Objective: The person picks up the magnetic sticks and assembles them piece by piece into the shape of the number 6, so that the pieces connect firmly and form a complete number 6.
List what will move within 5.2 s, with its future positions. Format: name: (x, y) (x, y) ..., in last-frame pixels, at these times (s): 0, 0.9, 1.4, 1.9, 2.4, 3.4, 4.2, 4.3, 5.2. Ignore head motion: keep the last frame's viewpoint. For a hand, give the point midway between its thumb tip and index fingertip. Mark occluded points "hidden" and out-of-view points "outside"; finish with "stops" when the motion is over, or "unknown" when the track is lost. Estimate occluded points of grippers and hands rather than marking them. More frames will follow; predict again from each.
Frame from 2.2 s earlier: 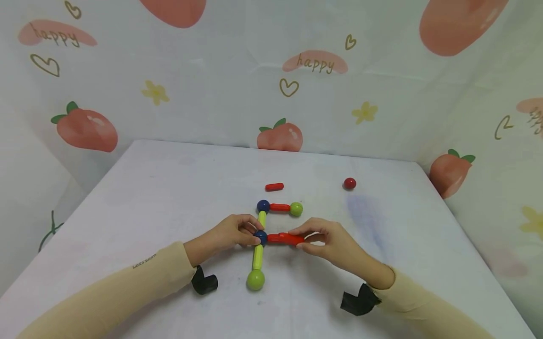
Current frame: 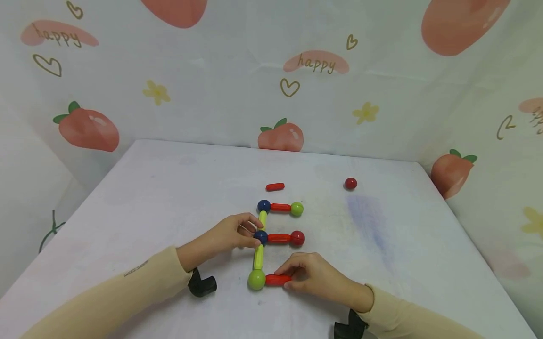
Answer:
left hand: (258, 237) (261, 276) (266, 285) stops
right hand: (277, 285) (278, 284) (278, 284) (278, 284) (286, 252) (284, 167) (285, 167) (281, 171) (275, 187)

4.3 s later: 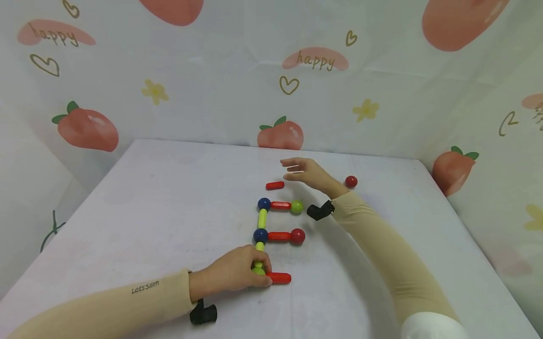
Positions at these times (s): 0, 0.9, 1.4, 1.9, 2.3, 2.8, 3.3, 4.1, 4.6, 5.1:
red magnetic stick: (275, 186) (275, 185) (281, 175) (294, 176) (302, 195) (307, 221) (311, 240) (305, 253) (302, 256) (300, 256)
right hand: (281, 170) (275, 185) (281, 176) (294, 178) (302, 199) (305, 226) (309, 241) (303, 255) (299, 256) (298, 256)

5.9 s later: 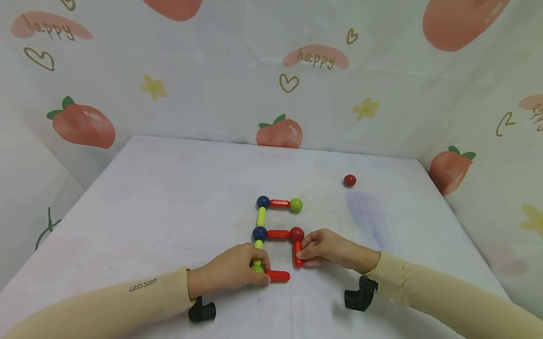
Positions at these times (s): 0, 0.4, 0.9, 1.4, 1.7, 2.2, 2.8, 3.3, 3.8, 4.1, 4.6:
red magnetic ball: (350, 180) (350, 180) (350, 180) (350, 180) (350, 180) (350, 180) (350, 180) (350, 180) (350, 179) (349, 179) (339, 191)
right hand: (296, 254) (296, 254) (300, 253) (319, 215) (336, 185) (347, 171) (347, 174) (345, 180) (346, 180) (344, 179) (334, 190)

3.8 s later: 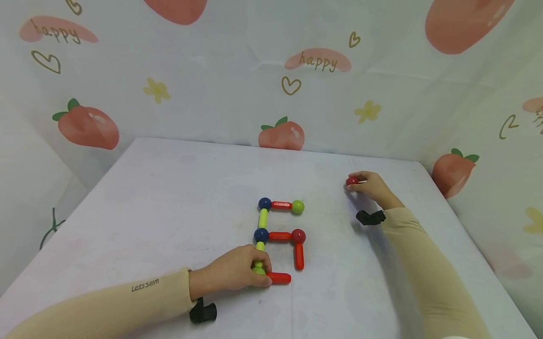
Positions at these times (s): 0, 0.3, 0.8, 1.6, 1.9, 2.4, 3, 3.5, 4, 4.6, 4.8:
red magnetic ball: (352, 182) (351, 181) (341, 193) (315, 246) (306, 271) (302, 280) stops
right hand: (348, 182) (346, 182) (336, 192) (310, 250) (301, 275) (298, 283) (297, 283) (305, 260) (300, 257) stops

